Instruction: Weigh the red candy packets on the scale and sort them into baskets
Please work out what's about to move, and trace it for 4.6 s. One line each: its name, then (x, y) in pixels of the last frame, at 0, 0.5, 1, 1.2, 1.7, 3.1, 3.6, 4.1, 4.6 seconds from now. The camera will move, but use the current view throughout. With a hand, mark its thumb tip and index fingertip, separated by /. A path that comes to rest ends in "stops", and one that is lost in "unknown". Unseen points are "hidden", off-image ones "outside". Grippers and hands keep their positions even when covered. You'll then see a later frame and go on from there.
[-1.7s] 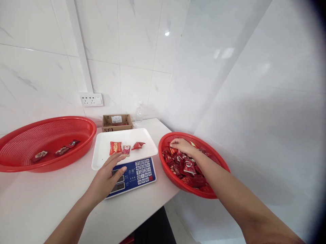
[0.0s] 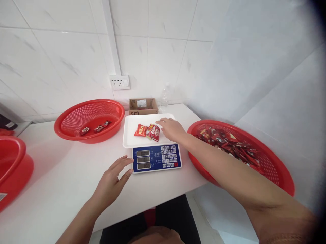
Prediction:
red perforated plastic basket: (90, 121) (90, 121) (90, 121) (90, 121) (90, 121) (75, 167) (35, 211) (22, 199) outside
dark red candy packet with white patch: hidden hidden hidden (164, 187) (167, 194) hidden hidden hidden hidden
left hand: (131, 170)/(134, 160) (131, 172)/(134, 162) (173, 194)/(177, 199) (170, 194)/(166, 191) (172, 201)/(167, 202) (33, 170)/(15, 159) (34, 161)/(39, 151) unknown
right hand: (162, 128)/(155, 123) (165, 122)/(162, 118) (163, 195)/(151, 179) (163, 194)/(160, 175) (169, 181)/(173, 195) (198, 165)/(198, 153) (199, 163)/(198, 153) stops

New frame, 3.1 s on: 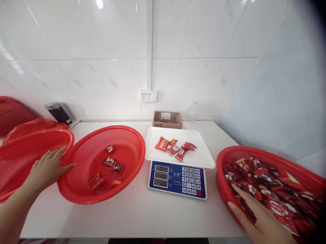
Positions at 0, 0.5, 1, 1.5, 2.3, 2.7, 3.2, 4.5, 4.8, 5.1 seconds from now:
red perforated plastic basket: (102, 164) (70, 193) (72, 181) (75, 163) stops
red candy packet with white label: (181, 155) (181, 155) (181, 155) (181, 155) (181, 138) (150, 117) hidden hidden hidden hidden
left hand: (76, 159)/(68, 147) (77, 151)/(82, 144) unknown
right hand: (232, 204)/(232, 187) (232, 202)/(231, 186) (233, 202)/(232, 187) (232, 199)/(231, 185) (233, 201)/(231, 186) (234, 202)/(231, 187) (234, 201)/(231, 186) (265, 206)/(256, 184) (305, 219)/(291, 199) (317, 197)/(313, 193)

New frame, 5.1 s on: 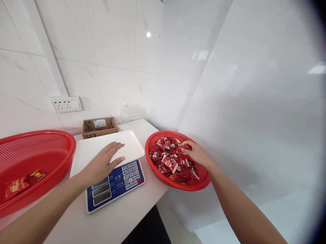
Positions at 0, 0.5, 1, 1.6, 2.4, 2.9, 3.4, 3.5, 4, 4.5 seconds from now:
wide red candy packet with white stripe: hidden (147, 159) (126, 146) stops
small dark red candy packet with white print: hidden (136, 149) (97, 144) (106, 145) stops
small red candy packet with dark center: hidden hidden (105, 150) (101, 161) stops
narrow dark red candy packet: hidden hidden hidden hidden hidden (122, 176) (86, 151) stops
long red candy packet with white ends: hidden hidden hidden hidden (171, 163) (145, 211) (173, 241) outside outside (163, 241)
left hand: (123, 157)/(124, 146) (141, 149)/(143, 146) (100, 144)/(96, 145) (101, 158)/(98, 148) (93, 187)/(96, 179) (116, 179)/(120, 175) (85, 183)/(80, 170) (75, 205)/(69, 190) (62, 225)/(60, 210) (63, 225)/(64, 211)
right hand: (182, 148)/(181, 147) (145, 154)/(143, 148) (124, 139)/(125, 140) (126, 143)/(133, 131) (165, 151)/(165, 151) (135, 190)/(134, 188) (165, 211)/(161, 210) (168, 213)/(164, 212) (160, 227)/(157, 224) (157, 215)/(154, 212)

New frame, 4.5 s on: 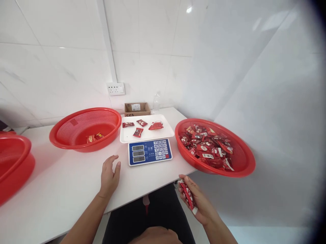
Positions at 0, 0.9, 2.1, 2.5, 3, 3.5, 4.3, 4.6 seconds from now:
narrow dark red candy packet: (128, 125) (128, 125) (128, 125) (128, 125) (128, 125) (136, 125) stops
long red candy packet with white ends: (187, 196) (180, 193) (164, 163) (161, 142) (167, 138) (166, 134) (151, 133) (147, 136)
left hand: (119, 163)/(118, 157) (119, 163)/(119, 157) (132, 172)/(133, 172) (131, 167)/(133, 170) (135, 133)/(137, 132) (136, 125)/(137, 123) (117, 144)/(122, 144) (99, 152)/(107, 155)
right hand: (184, 176)/(180, 177) (179, 184)/(177, 172) (163, 151)/(163, 146) (161, 126)/(161, 129) (166, 124)/(166, 127) (164, 122)/(165, 124) (147, 126)/(149, 127) (143, 128)/(148, 129)

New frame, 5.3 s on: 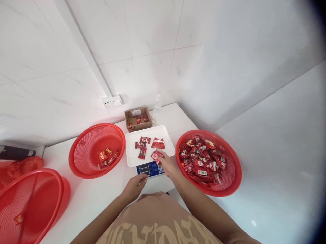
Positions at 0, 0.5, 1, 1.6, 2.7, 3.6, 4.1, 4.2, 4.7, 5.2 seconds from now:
long red candy packet with white ends: (157, 157) (156, 155) (154, 156) (151, 153) (149, 149) stops
square red and white candy packet: hidden hidden hidden hidden hidden hidden hidden (187, 155) (168, 169) (158, 150)
left hand: (146, 181)/(149, 178) (157, 173)/(157, 170) (152, 156)/(153, 160) (156, 153)/(154, 153) (146, 170)/(146, 170) (151, 172)/(150, 171) (148, 176)/(147, 174) (149, 175)/(148, 174) (166, 166)/(165, 168) (148, 172)/(147, 170)
right hand: (156, 157)/(157, 152) (157, 157)/(156, 150) (154, 158)/(156, 153) (155, 153)/(154, 151) (161, 146)/(163, 140) (185, 158)/(182, 151) (187, 158)/(185, 158) (189, 157)/(187, 157) (168, 173)/(167, 165) (160, 153)/(160, 149)

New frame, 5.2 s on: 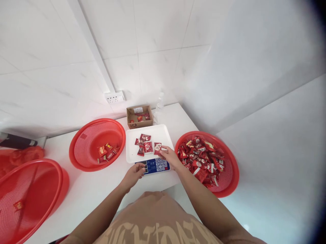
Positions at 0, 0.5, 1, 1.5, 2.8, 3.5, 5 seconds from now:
left hand: (146, 168)/(145, 167) (140, 174)/(140, 174) (153, 171)/(152, 170) (147, 167)/(147, 166) (143, 153)/(141, 149) (138, 156)/(137, 152) (146, 153)/(143, 144)
right hand: (160, 151)/(160, 147) (181, 167)/(178, 164) (184, 165)/(181, 160) (184, 164)/(180, 163) (188, 159)/(184, 156) (185, 161)/(182, 158) (187, 157)/(184, 154)

